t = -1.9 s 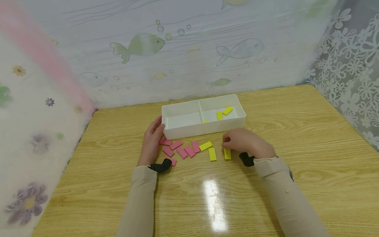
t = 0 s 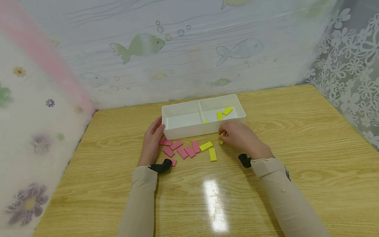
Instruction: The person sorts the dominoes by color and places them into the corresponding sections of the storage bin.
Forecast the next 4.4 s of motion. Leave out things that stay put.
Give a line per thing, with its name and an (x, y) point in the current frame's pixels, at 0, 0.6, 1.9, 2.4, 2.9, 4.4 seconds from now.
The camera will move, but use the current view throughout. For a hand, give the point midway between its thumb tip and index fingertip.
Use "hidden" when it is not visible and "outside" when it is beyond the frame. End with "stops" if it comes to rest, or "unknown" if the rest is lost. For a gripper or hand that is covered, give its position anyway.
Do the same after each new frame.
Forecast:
yellow domino: (222, 139) (222, 138) (222, 136) (222, 134) (220, 132) (218, 126)
right hand: (218, 137) (218, 135) (221, 133) (220, 130) (218, 129) (218, 126)

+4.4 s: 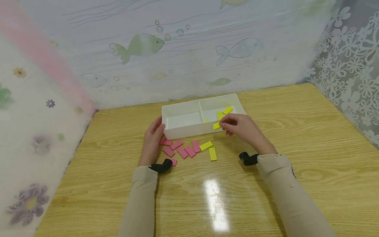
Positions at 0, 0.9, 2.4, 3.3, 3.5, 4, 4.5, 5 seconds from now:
yellow domino: (218, 125) (222, 119) (222, 119) (224, 116) (224, 115) (214, 119) stops
right hand: (218, 126) (222, 119) (222, 119) (228, 114) (227, 113) (227, 115) (225, 117) (221, 123)

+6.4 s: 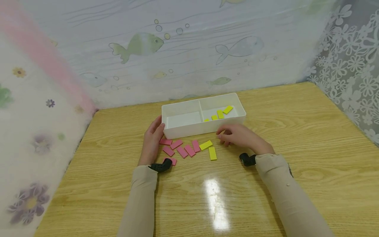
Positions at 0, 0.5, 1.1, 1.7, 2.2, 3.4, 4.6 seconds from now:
right hand: (216, 136) (215, 136) (215, 137) (215, 137) (216, 137) (205, 147) (207, 143)

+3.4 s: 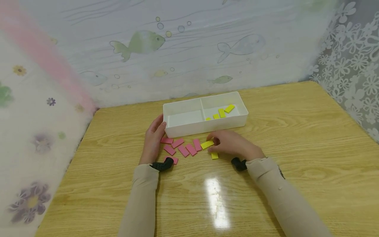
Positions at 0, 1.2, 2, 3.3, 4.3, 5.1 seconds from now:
yellow domino: (207, 144) (208, 142) (209, 123) (224, 111) (228, 113) (228, 113)
right hand: (206, 146) (209, 142) (210, 125) (226, 112) (234, 107) (232, 110)

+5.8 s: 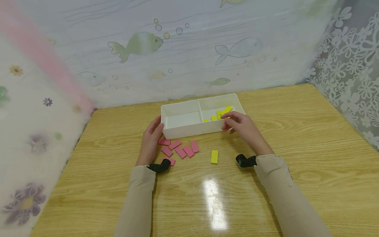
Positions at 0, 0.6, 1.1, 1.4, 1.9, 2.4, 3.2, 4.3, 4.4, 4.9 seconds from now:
yellow domino: (214, 157) (214, 157) (214, 157) (213, 157) (212, 158) (211, 155) (212, 153) (211, 134) (211, 134) (210, 127)
right hand: (222, 119) (214, 132) (212, 143) (209, 150) (208, 154) (207, 150) (209, 148) (209, 136) (209, 134) (210, 130)

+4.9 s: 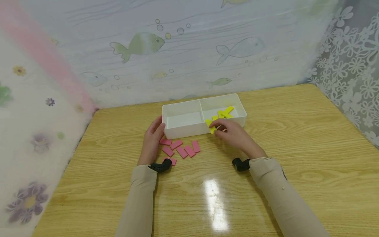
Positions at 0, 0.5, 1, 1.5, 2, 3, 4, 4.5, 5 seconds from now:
yellow domino: (211, 127) (212, 125) (215, 118) (219, 112) (216, 114) (217, 112) (207, 114) stops
right hand: (211, 130) (211, 128) (214, 122) (217, 119) (215, 118) (215, 117) (215, 120) stops

